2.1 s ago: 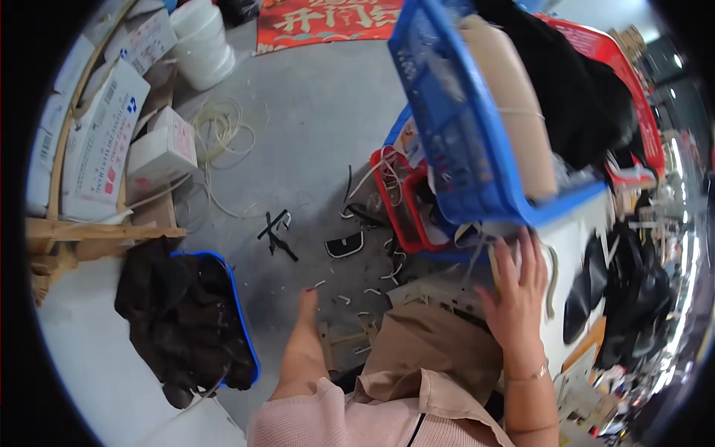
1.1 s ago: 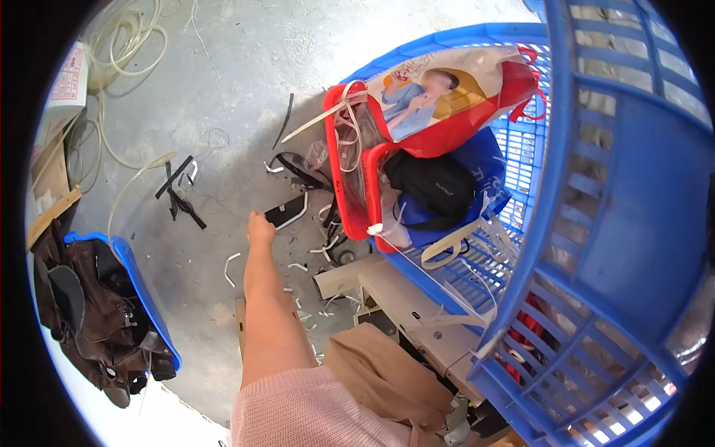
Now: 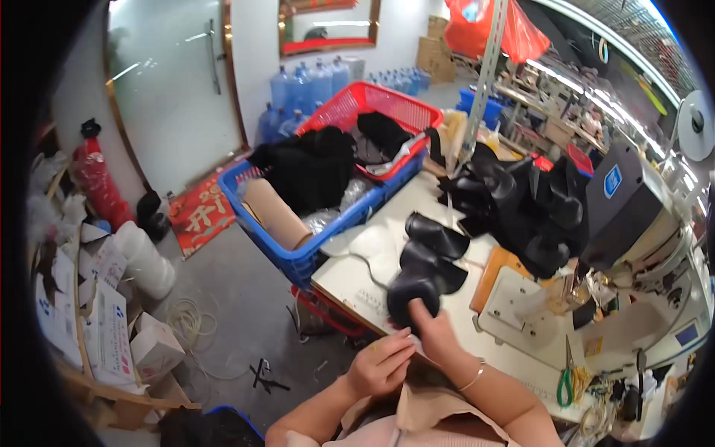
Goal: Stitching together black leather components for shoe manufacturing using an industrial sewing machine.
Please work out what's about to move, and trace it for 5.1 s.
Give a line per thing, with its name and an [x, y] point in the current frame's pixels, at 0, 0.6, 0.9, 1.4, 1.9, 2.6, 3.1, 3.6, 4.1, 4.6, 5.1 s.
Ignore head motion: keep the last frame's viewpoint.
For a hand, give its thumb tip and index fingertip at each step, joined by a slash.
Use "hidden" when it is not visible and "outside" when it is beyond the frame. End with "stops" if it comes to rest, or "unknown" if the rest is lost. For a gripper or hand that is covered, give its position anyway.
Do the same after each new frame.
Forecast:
curved black leather heel piece: [413, 295] [466, 281] [466, 281] [466, 281] [466, 281] [466, 281] [466, 281] [478, 272] [465, 373] [454, 379] [436, 336]
large black shoe upper: [311, 154] [325, 138] [362, 94] [528, 396] [559, 401] [575, 376] [538, 351] [555, 347] stops
white tape backing strip: hidden hidden hidden hidden hidden hidden hidden hidden [468, 404] [489, 407] [532, 433]
left hand: [400, 353]/[406, 342] [313, 112]/[312, 114] [326, 75]/[326, 69] [515, 422]/[532, 406] [530, 372]/[536, 350] [521, 410]/[515, 408] [518, 325]/[517, 307] [477, 231]/[475, 233] [483, 308]/[484, 338] [477, 309]/[478, 338] [423, 279]/[430, 304]
right hand: [410, 303]/[399, 311] [482, 354]/[496, 335] [474, 345]/[505, 312] [543, 385]/[540, 373] [573, 382]/[567, 371] [595, 380]/[588, 368] [572, 395]/[592, 389] [495, 368]/[515, 349] [496, 338]/[509, 328] [490, 356]/[501, 358] [524, 442]/[536, 428]

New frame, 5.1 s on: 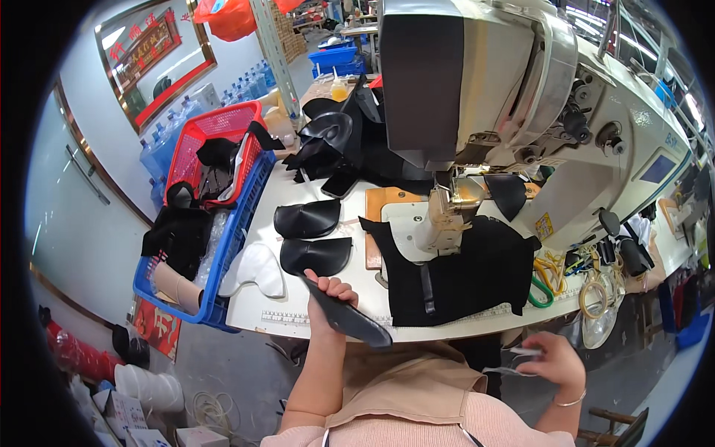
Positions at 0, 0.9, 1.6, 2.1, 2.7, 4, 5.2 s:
curved black leather heel piece: [349, 316] [373, 322] [347, 374] [334, 385] [392, 343] [386, 342] [412, 235]
large black shoe upper: [460, 274] [473, 272] [463, 320] [466, 321] [471, 328] [468, 329] [478, 238]
left hand: [305, 271]/[321, 291] [376, 299]/[378, 294] [364, 355]/[363, 349] [351, 374]/[350, 366] [418, 316]/[410, 320] [415, 314]/[405, 318] [448, 210]/[441, 197]
right hand: [514, 372]/[522, 349] [460, 322]/[452, 275] [464, 271]/[466, 239] [460, 302]/[458, 277] [436, 306]/[443, 298] [425, 310]/[442, 301] [479, 192]/[473, 173]

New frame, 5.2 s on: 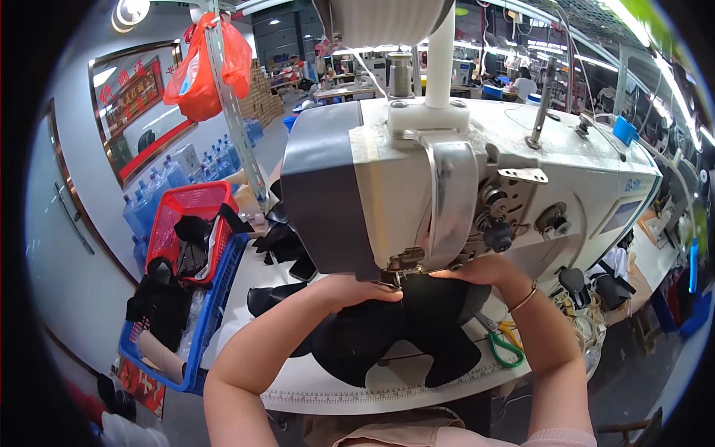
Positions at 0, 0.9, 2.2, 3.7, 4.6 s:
large black shoe upper: [433, 318] [434, 320] [427, 344] [439, 334] [445, 326]
left hand: [400, 297]/[396, 281] [403, 300]/[400, 269] [374, 318]/[386, 307] [382, 305]/[393, 291] [372, 287]/[382, 281]
right hand: [432, 275]/[427, 254] [433, 275]/[430, 255] [468, 356]/[462, 339] [486, 339]/[482, 321] [493, 319]/[486, 306]

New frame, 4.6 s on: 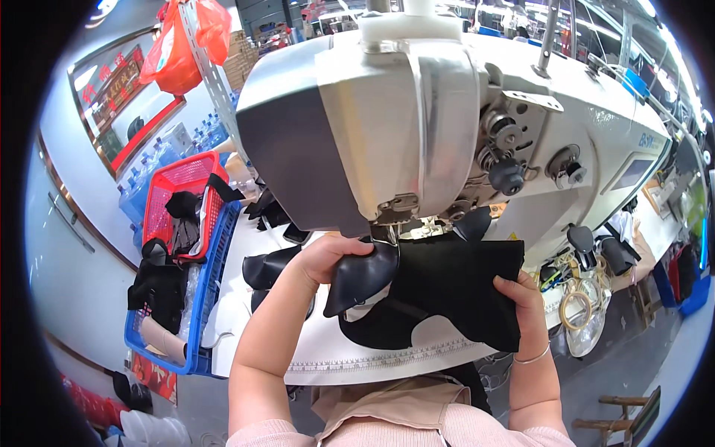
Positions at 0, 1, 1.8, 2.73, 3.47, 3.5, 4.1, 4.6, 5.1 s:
large black shoe upper: [447, 286] [440, 279] [437, 282] [434, 278] [433, 279] [433, 278] [434, 277] [424, 273] [425, 263]
left hand: [367, 246]/[378, 239] [369, 259]/[378, 255] [370, 272]/[377, 259] [378, 280]/[376, 268] [381, 283]/[376, 271] [381, 283]/[376, 271] [384, 287]/[382, 269] [392, 278]/[386, 271] [380, 275]/[380, 266]
right hand: [498, 279]/[490, 264] [463, 303]/[478, 277] [484, 278]/[487, 254] [410, 309]/[417, 286] [421, 307]/[421, 287] [432, 305]/[427, 282] [484, 232]/[482, 219] [483, 199]/[471, 200] [401, 307]/[392, 298]

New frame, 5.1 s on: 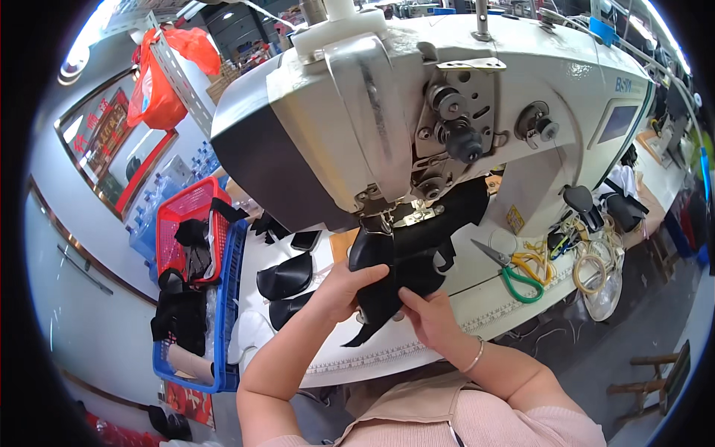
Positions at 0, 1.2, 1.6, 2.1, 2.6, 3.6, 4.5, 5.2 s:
large black shoe upper: [427, 248] [432, 260] [434, 265] [434, 265] [438, 259] [431, 253] [434, 258] [439, 261]
left hand: [383, 267]/[383, 258] [390, 268]/[384, 266] [389, 275]/[377, 275] [396, 278]/[385, 276] [400, 260]/[391, 262] [368, 237]/[381, 250] [395, 264]/[383, 253] [400, 267]/[385, 250]
right hand: [410, 295]/[402, 288] [460, 235]/[453, 226] [453, 213]/[450, 206] [456, 208]/[455, 204] [451, 187]/[448, 184] [440, 250]/[436, 225] [445, 239]/[439, 220] [451, 204]/[451, 202]

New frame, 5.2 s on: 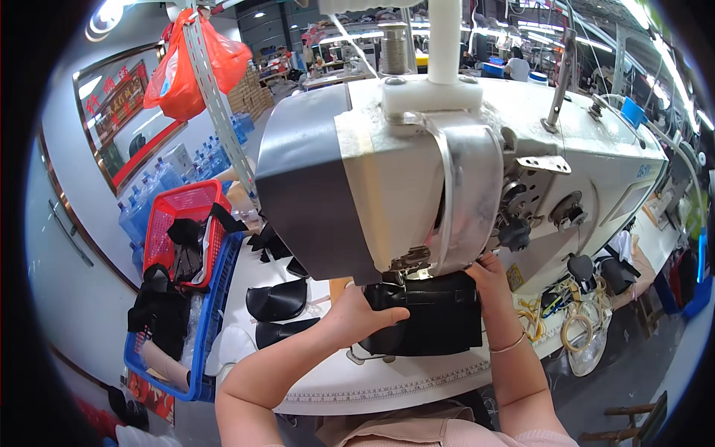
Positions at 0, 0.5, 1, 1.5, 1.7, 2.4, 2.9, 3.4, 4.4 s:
curved black leather heel piece: [383, 313] [384, 309] [386, 309] [384, 307] [384, 309] [382, 308] [360, 282] [382, 308] [381, 303]
large black shoe upper: [441, 313] [440, 310] [443, 311] [442, 306] [440, 301] [429, 301] [433, 295] [435, 293] [420, 299]
left hand: [404, 314]/[390, 295] [406, 302]/[388, 271] [409, 305]/[394, 279] [404, 299]/[391, 269] [404, 297]/[391, 265] [377, 291]/[385, 280] [363, 291]/[370, 279] [375, 327]/[387, 315] [380, 320]/[387, 300]
right hand: [460, 258]/[460, 257] [470, 251]/[477, 238] [458, 272]/[455, 256] [458, 262]/[461, 243] [455, 252]/[459, 234] [451, 286]/[462, 264] [464, 278]/[455, 275] [467, 276]/[459, 275] [460, 243]/[457, 245]

